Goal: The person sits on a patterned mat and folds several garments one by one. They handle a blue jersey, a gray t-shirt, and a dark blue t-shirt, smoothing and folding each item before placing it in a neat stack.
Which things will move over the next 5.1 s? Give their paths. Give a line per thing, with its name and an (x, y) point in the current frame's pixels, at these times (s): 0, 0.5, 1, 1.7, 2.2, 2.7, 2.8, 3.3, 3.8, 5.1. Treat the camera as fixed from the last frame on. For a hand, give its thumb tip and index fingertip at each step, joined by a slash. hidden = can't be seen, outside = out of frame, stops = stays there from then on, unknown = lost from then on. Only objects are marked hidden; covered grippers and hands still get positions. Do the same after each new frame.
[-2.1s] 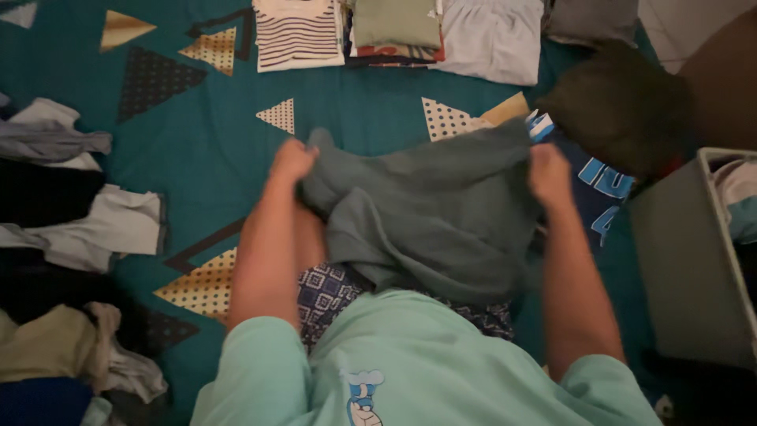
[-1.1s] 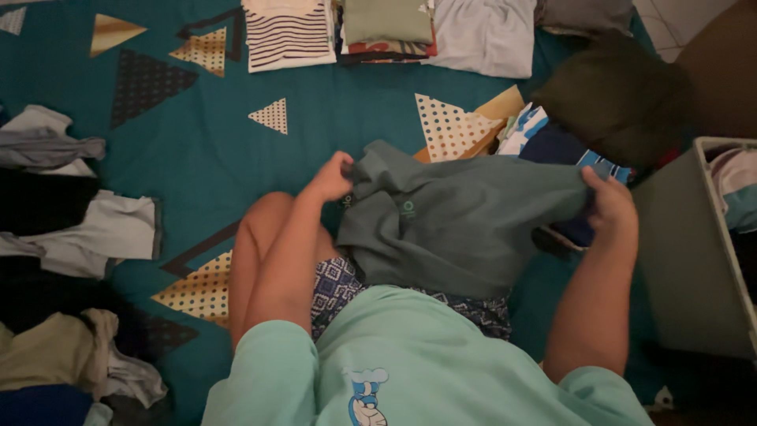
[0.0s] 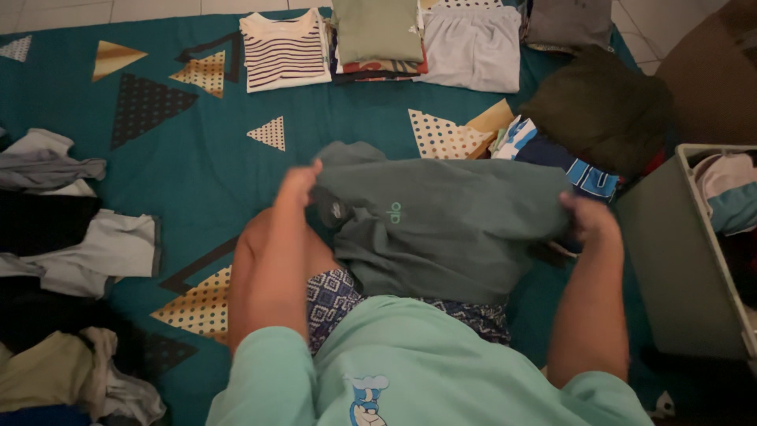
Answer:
gray-green t-shirt: (435, 220) (375, 105) (346, 145) (392, 198) (394, 209) (390, 215) (390, 211) (376, 149) (351, 110) (376, 229)
left hand: (322, 154)/(317, 169) outside/(143, 13) (114, 46)/(116, 52) (255, 239)/(248, 220) (260, 271)/(248, 263) (269, 249)/(252, 237) (271, 256)/(257, 238) (189, 121)/(198, 142) (95, 29)/(106, 46) (255, 291)/(236, 287)
right hand: (568, 192)/(575, 200) (581, 53)/(576, 54) (507, 68)/(503, 79) (550, 191)/(546, 191) (529, 215)/(533, 207) (525, 220)/(530, 199) (526, 218)/(529, 193) (554, 99)/(548, 83) (563, 30)/(553, 17) (512, 234)/(528, 208)

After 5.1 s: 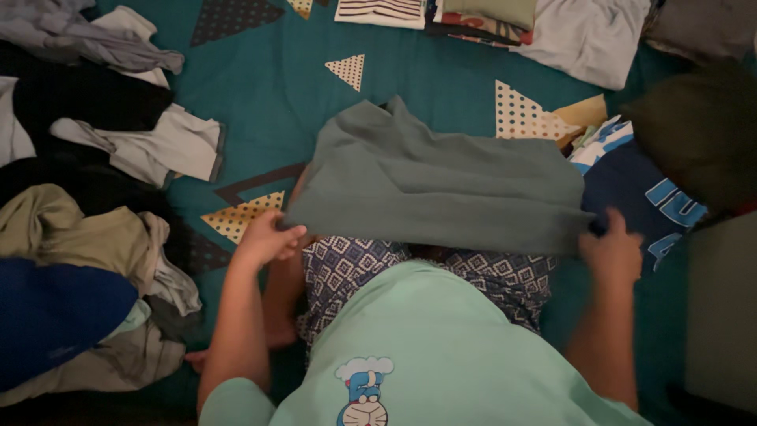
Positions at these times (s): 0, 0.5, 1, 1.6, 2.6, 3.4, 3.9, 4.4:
gray-green t-shirt: (435, 192) (446, 188) (440, 185) (447, 184) (447, 183) (451, 187) stops
left hand: (300, 222)/(282, 214) (384, 191)/(388, 186) (345, 179)/(330, 185) (329, 168)/(326, 169) (337, 179)/(339, 175) (318, 166)/(315, 164) (341, 128)/(313, 117) (352, 128)/(333, 110)
right hand: (580, 234)/(608, 211) (366, 159)/(365, 140) (370, 192)/(353, 184) (367, 194)/(368, 186) (384, 192)/(387, 188) (400, 171)/(389, 158) (400, 145)/(411, 136) (439, 143)/(448, 124)

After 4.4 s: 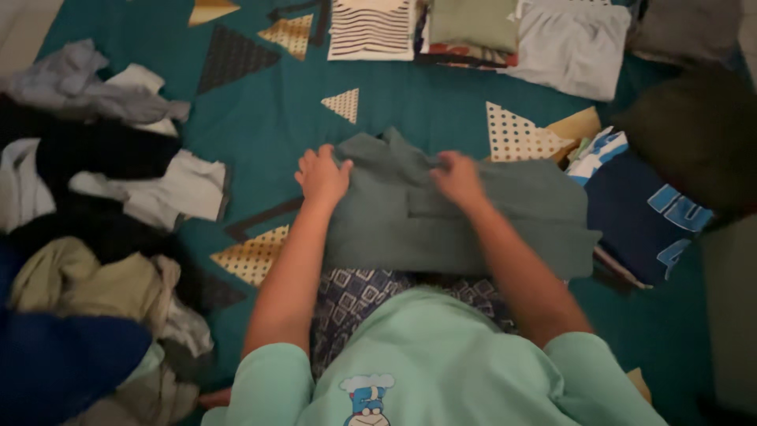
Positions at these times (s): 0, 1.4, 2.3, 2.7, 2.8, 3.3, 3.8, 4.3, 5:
gray-green t-shirt: (452, 215) (440, 203) (430, 186) (429, 184) (429, 181) (434, 196) (434, 202) (432, 201) (432, 195)
left hand: (349, 164)/(330, 149) (374, 145)/(373, 133) (368, 90)/(365, 97) (375, 87)/(369, 89) (376, 89)/(372, 87) (332, 136)/(332, 131) (313, 171)/(319, 167) (329, 167)/(333, 146) (321, 153)/(319, 134)
right hand: (436, 171)/(442, 152) (398, 113)/(386, 105) (403, 112)/(397, 101) (395, 125)/(385, 113) (386, 118)/(375, 106) (380, 108)/(380, 110) (408, 79)/(409, 73) (403, 84)/(404, 78) (397, 85)/(397, 80)

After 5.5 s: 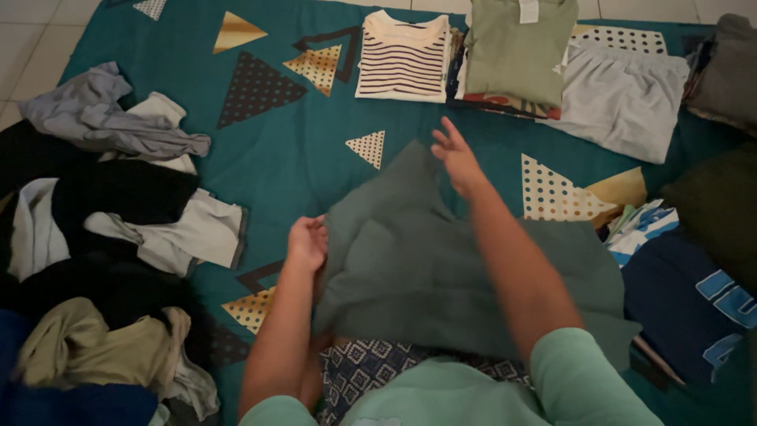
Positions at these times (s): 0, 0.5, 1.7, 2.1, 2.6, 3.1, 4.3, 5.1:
gray-green t-shirt: (464, 278) (453, 272) (468, 276) (466, 279) (474, 279) (464, 268) (470, 270) (470, 301)
left hand: (315, 213)/(327, 215) (359, 198)/(343, 200) (364, 240)/(368, 227) (340, 269)/(351, 248) (367, 265)/(354, 247) (379, 197)/(357, 188) (369, 177)/(368, 162) (361, 244)/(347, 240)
right hand: (439, 150)/(447, 125) (560, 222)/(571, 216) (405, 270)/(412, 247) (412, 307)/(398, 298) (424, 316)/(409, 298) (565, 229)/(568, 209) (616, 201)/(621, 192) (509, 252)/(514, 234)

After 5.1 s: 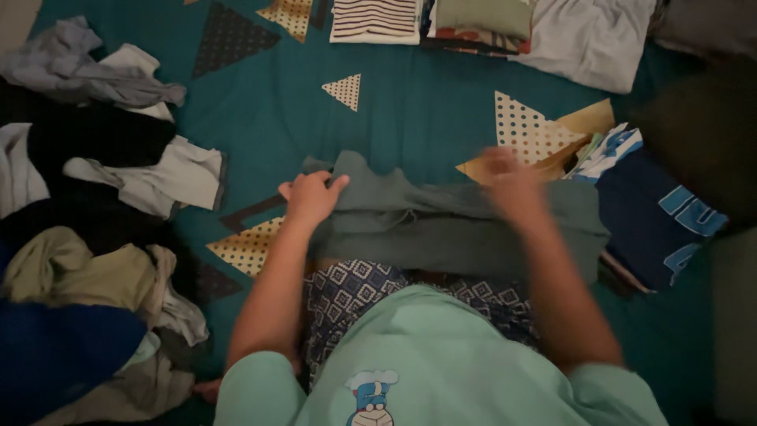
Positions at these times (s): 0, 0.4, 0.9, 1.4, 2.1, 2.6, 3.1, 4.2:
gray-green t-shirt: (450, 227) (446, 222) (447, 224) (447, 225) (451, 223) (458, 202) (457, 220) (453, 223)
left hand: (343, 178)/(330, 177) (338, 188)/(330, 187) (308, 168)/(297, 165) (307, 149)/(299, 155) (353, 219)/(360, 185) (333, 166)/(363, 145) (365, 176)/(364, 166) (320, 150)/(312, 147)
right hand: (484, 175)/(489, 158) (395, 159)/(399, 150) (390, 190)/(400, 167) (393, 179)/(404, 177) (583, 233)/(577, 206) (615, 161)/(602, 162) (587, 164)/(592, 163) (599, 199)/(604, 201)

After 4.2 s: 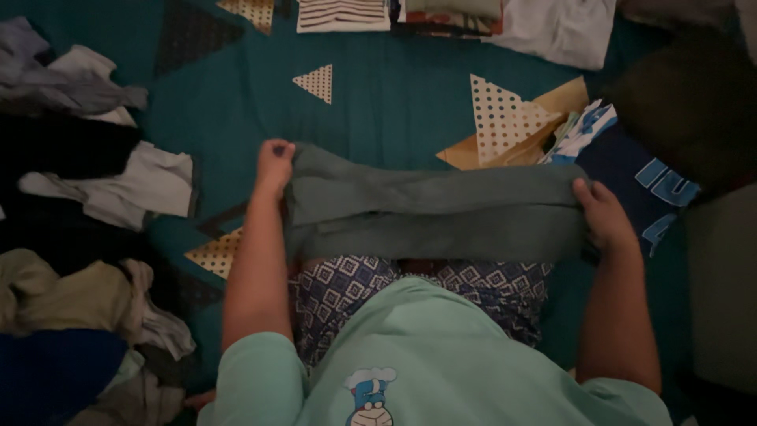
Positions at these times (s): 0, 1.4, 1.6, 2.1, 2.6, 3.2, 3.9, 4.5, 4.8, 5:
gray-green t-shirt: (433, 213) (440, 211) (444, 213) (447, 222) (469, 219) (428, 221) (420, 228) (568, 239) (587, 232) (526, 232)
left hand: (295, 146)/(287, 143) (397, 229)/(404, 184) (414, 241)/(423, 196) (519, 268)/(536, 225) (547, 236)/(552, 200) (480, 210)/(483, 208) (500, 244)/(498, 207) (573, 261)/(593, 220) (555, 277)/(574, 244) (531, 205)/(543, 201)
right hand: (573, 182)/(578, 184) (576, 203)/(586, 199) (589, 205)/(583, 191) (604, 218)/(599, 199) (625, 198)/(615, 183) (526, 210)/(548, 185) (504, 219)/(513, 206) (668, 239)/(675, 238) (677, 231)/(688, 228) (574, 222)/(578, 207)

